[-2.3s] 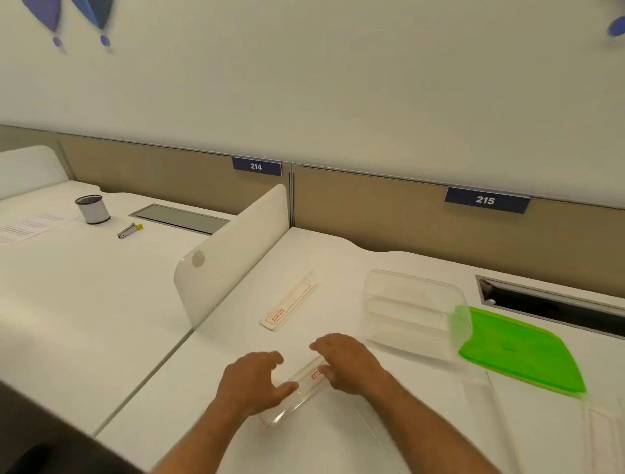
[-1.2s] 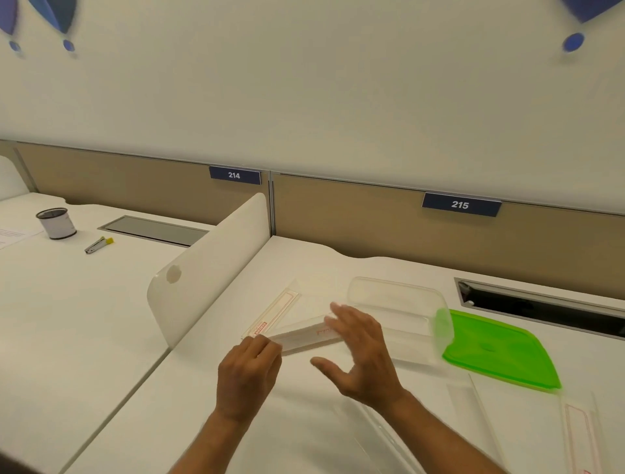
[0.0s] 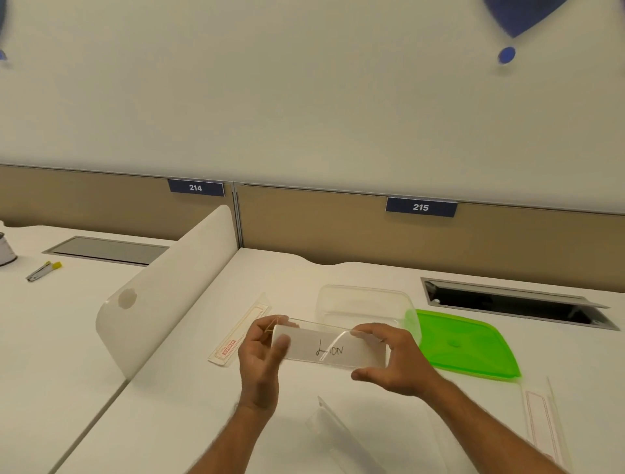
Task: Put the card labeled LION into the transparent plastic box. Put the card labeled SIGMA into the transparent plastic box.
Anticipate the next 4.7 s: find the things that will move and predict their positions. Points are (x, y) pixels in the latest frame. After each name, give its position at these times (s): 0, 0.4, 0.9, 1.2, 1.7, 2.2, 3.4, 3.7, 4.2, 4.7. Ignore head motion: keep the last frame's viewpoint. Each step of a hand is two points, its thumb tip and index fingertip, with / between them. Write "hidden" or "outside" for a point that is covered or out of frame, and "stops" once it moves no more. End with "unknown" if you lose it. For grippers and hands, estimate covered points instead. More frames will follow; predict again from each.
LION card in clear holder: (329, 347) (359, 322) (368, 308) (366, 311) (362, 320) (361, 321) stops
SIGMA card in clear holder: (347, 437) (347, 437) (347, 437) (347, 437) (347, 437) (347, 437) (347, 437) (347, 437) (347, 437) (362, 439)
left hand: (296, 336)/(289, 323) (339, 317)/(327, 302) (344, 308)/(342, 292) (338, 310)/(338, 296) (331, 306)/(336, 305) (335, 310)/(338, 306) (356, 336)/(335, 295) (354, 361)/(335, 316) (348, 447)/(354, 414) (337, 431)/(345, 432)
right hand: (353, 377)/(353, 333) (382, 350)/(381, 311) (392, 321)/(386, 298) (390, 316)/(383, 300) (392, 319)/(386, 312) (385, 321)/(381, 309) (382, 332)/(408, 295) (383, 358)/(409, 318) (364, 455)/(371, 419) (376, 450)/(386, 459)

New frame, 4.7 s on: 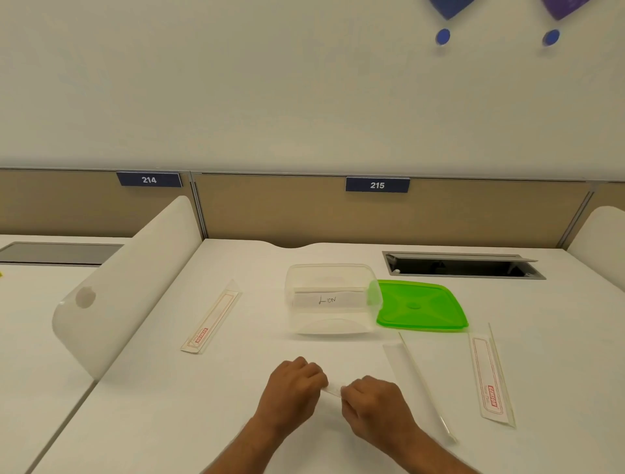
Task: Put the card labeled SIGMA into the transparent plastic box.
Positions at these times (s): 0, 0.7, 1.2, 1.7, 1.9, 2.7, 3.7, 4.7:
SIGMA card in clear holder: (332, 393) (344, 366) (342, 342) (338, 289) (336, 282) (333, 305) (334, 317) (334, 317)
left hand: (312, 393)/(318, 393) (309, 368)/(316, 363) (319, 360)/(317, 321) (320, 303)/(315, 280) (317, 296)/(314, 275) (308, 308)/(315, 299) (324, 291)/(321, 275) (331, 309)/(306, 277)
right hand: (347, 403)/(356, 408) (351, 393)/(353, 356) (359, 365)/(357, 323) (356, 307)/(354, 276) (354, 295)/(350, 272) (358, 310)/(350, 303) (341, 285)/(341, 272) (352, 311)/(373, 276)

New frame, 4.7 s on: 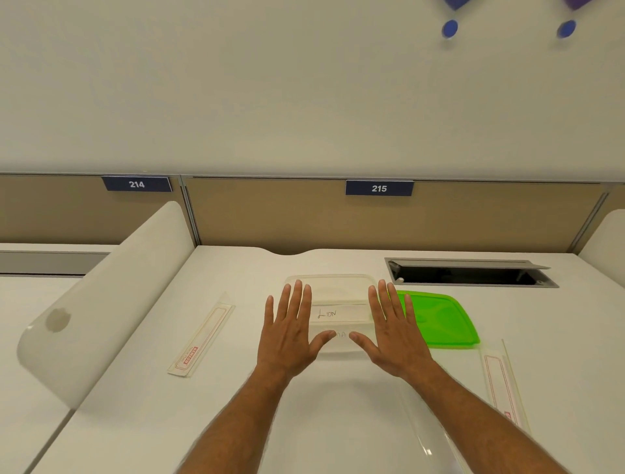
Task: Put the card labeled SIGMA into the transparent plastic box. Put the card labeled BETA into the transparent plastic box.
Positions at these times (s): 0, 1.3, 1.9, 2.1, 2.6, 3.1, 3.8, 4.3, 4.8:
BETA card in clear holder: (423, 422) (423, 422) (405, 413) (402, 409) (389, 405) (380, 411) (361, 338) (341, 301) (334, 309)
left hand: (332, 329)/(304, 291) (438, 424)/(400, 387) (445, 455)/(404, 395) (418, 450)/(397, 383) (366, 429)/(381, 388) (356, 429)/(360, 388) (332, 340)/(340, 307) (314, 301)/(321, 278) (307, 308)/(312, 291)
right hand: (354, 331)/(376, 290) (420, 388)/(437, 377) (426, 389)/(423, 402) (430, 397)/(422, 403) (413, 422)/(412, 376) (412, 420)/(405, 387) (388, 344)/(381, 313) (366, 304)/(359, 281) (359, 309)/(355, 291)

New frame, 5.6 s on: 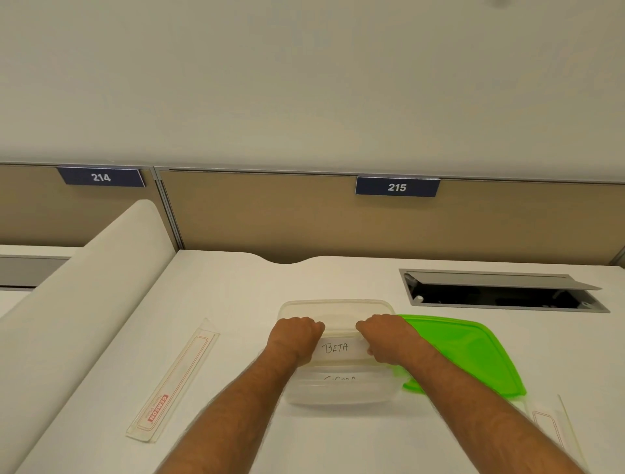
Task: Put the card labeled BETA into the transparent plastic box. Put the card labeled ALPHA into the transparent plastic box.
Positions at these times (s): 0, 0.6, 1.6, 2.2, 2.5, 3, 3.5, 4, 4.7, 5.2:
ALPHA card in clear holder: (554, 425) (554, 425) (554, 425) (554, 425) (554, 425) (554, 425) (549, 466) (529, 452) (470, 444) (451, 455)
left hand: (304, 343)/(310, 330) (334, 335)/(314, 295) (369, 413)/(333, 352) (455, 462)/(411, 385) outside/(449, 411) outside/(522, 455) outside outside/(510, 459) (414, 442)/(439, 447) (445, 469)/(411, 456)
right hand: (372, 345)/(368, 330) (351, 334)/(364, 293) (388, 418)/(414, 358) (476, 456)/(507, 400) (517, 473)/(548, 421) outside/(608, 457) outside outside/(575, 459) outside/(529, 439) outside/(507, 446)

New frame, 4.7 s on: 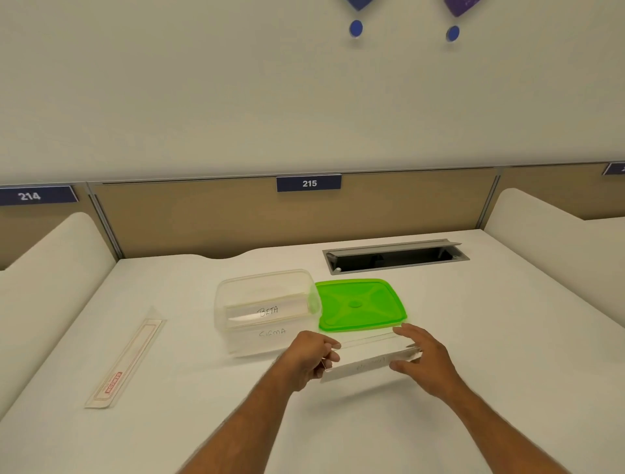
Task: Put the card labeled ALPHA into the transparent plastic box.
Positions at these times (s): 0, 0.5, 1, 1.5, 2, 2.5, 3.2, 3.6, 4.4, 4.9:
ALPHA card in clear holder: (366, 354) (349, 360) (327, 351) (293, 311) (275, 303) (271, 317) (272, 328) (272, 329) (261, 328) hidden
left hand: (321, 352)/(338, 352) (333, 353)/(317, 359) (304, 371)/(296, 349) (270, 325)/(265, 303) (250, 310)/(249, 296) (239, 320)/(242, 308) (239, 323)/(244, 315) (238, 324)/(244, 313) (254, 301)/(229, 275) (213, 321)/(178, 301)
right hand: (392, 370)/(392, 332) (374, 363)/(380, 340) (352, 354)/(360, 333) (318, 315)/(321, 294) (299, 301)/(298, 285) (301, 312)/(290, 301) (305, 313)/(293, 313) (303, 317)/(287, 308) (260, 298)/(274, 263) (229, 314)/(245, 271)

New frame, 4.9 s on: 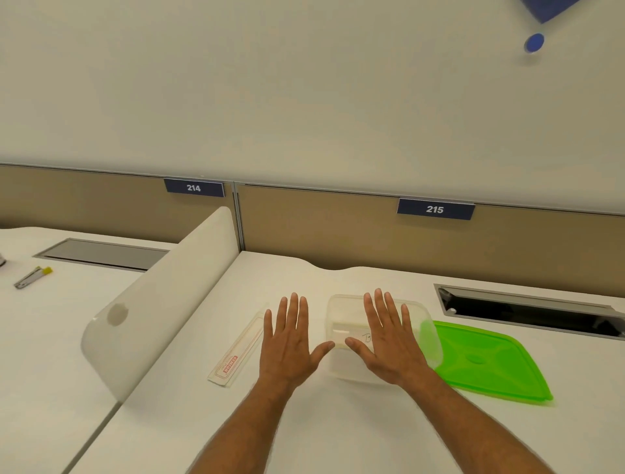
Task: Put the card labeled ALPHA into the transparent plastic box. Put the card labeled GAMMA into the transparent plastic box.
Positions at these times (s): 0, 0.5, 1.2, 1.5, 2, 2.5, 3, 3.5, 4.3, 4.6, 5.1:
GAMMA card in clear holder: (239, 350) (239, 350) (247, 334) (247, 342) (249, 322) (270, 298) (284, 304) (290, 301) (296, 320) (293, 337) (334, 328)
left hand: (331, 338)/(299, 307) (269, 344)/(239, 320) (246, 339)/(235, 330) (238, 343)/(238, 336) (248, 316)/(226, 295) (273, 327)/(257, 311) (272, 336)/(264, 316) (266, 304)/(252, 304) (300, 315)/(301, 318) (300, 337)/(303, 328) (320, 340)/(317, 323)
right hand: (349, 336)/(368, 294) (289, 338)/(302, 294) (256, 336)/(246, 307) (256, 340)/(243, 324) (264, 320)/(261, 324) (276, 310)/(273, 307) (284, 314)/(307, 295) (283, 314)/(299, 292) (292, 385)/(299, 299) (322, 356)/(315, 297) (363, 341)/(358, 305)

